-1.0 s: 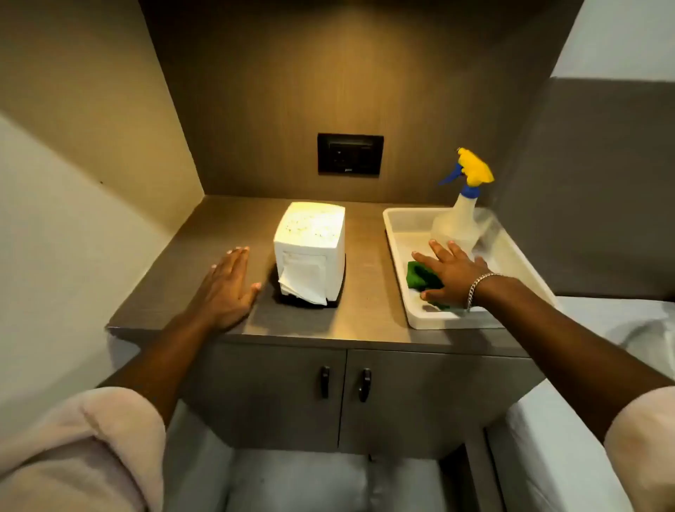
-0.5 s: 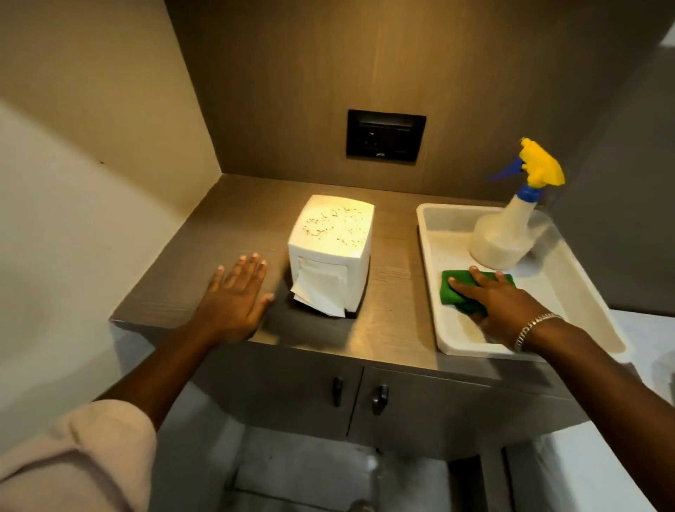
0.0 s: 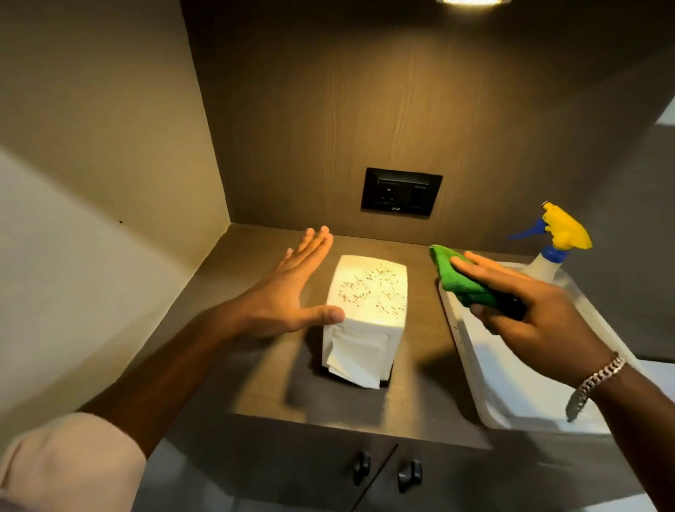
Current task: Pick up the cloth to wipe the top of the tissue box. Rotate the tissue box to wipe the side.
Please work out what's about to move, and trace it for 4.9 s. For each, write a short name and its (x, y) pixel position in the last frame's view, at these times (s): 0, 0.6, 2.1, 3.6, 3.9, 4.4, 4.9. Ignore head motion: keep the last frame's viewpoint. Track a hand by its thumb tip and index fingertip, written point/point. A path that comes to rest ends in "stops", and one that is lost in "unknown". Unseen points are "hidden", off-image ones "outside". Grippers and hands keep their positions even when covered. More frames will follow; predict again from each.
green cloth: (469, 282) (368, 275) (468, 360) (436, 288) (417, 384) (443, 441) (426, 449)
white tissue box: (365, 317) (370, 312) (373, 316) (396, 333) (381, 322) (384, 327) (369, 331)
left hand: (347, 313)/(333, 231) (337, 329)/(355, 244) (380, 335)/(400, 253) (402, 297)/(400, 258) (396, 283)/(363, 248) (378, 312)/(395, 272) (398, 326)/(358, 272)
right hand: (471, 309)/(457, 255) (390, 310)/(351, 260) (454, 364)/(469, 321) (425, 309)/(428, 274) (395, 417)/(410, 367) (427, 464)/(442, 417) (408, 458)/(434, 424)

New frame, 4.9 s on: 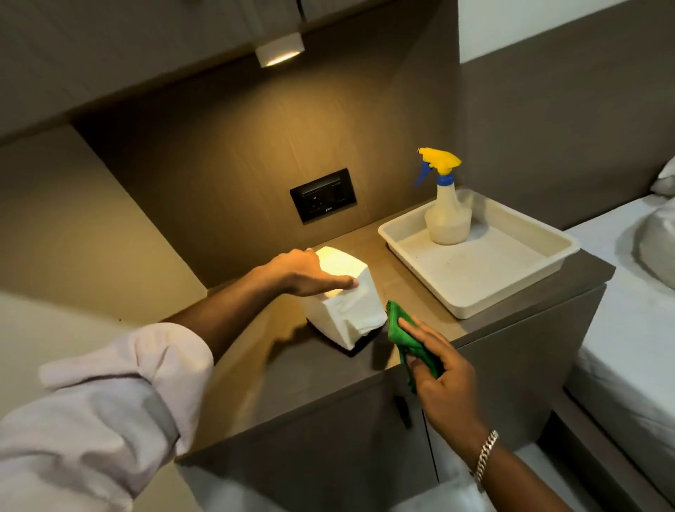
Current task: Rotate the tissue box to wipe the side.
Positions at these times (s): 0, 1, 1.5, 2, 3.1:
green cloth: (409, 341) (402, 293) (386, 295) (374, 309) (449, 244)
white tissue box: (344, 298) (357, 298) (348, 299) (345, 299) (351, 285)
left hand: (357, 279)/(317, 263) (359, 267)/(358, 238) (359, 263)/(378, 235) (359, 264)/(375, 236) (341, 273)/(312, 245)
right hand: (408, 360)/(403, 320) (400, 311)/(401, 275) (381, 307)/(393, 276) (367, 325)/(380, 292) (472, 255)/(439, 237)

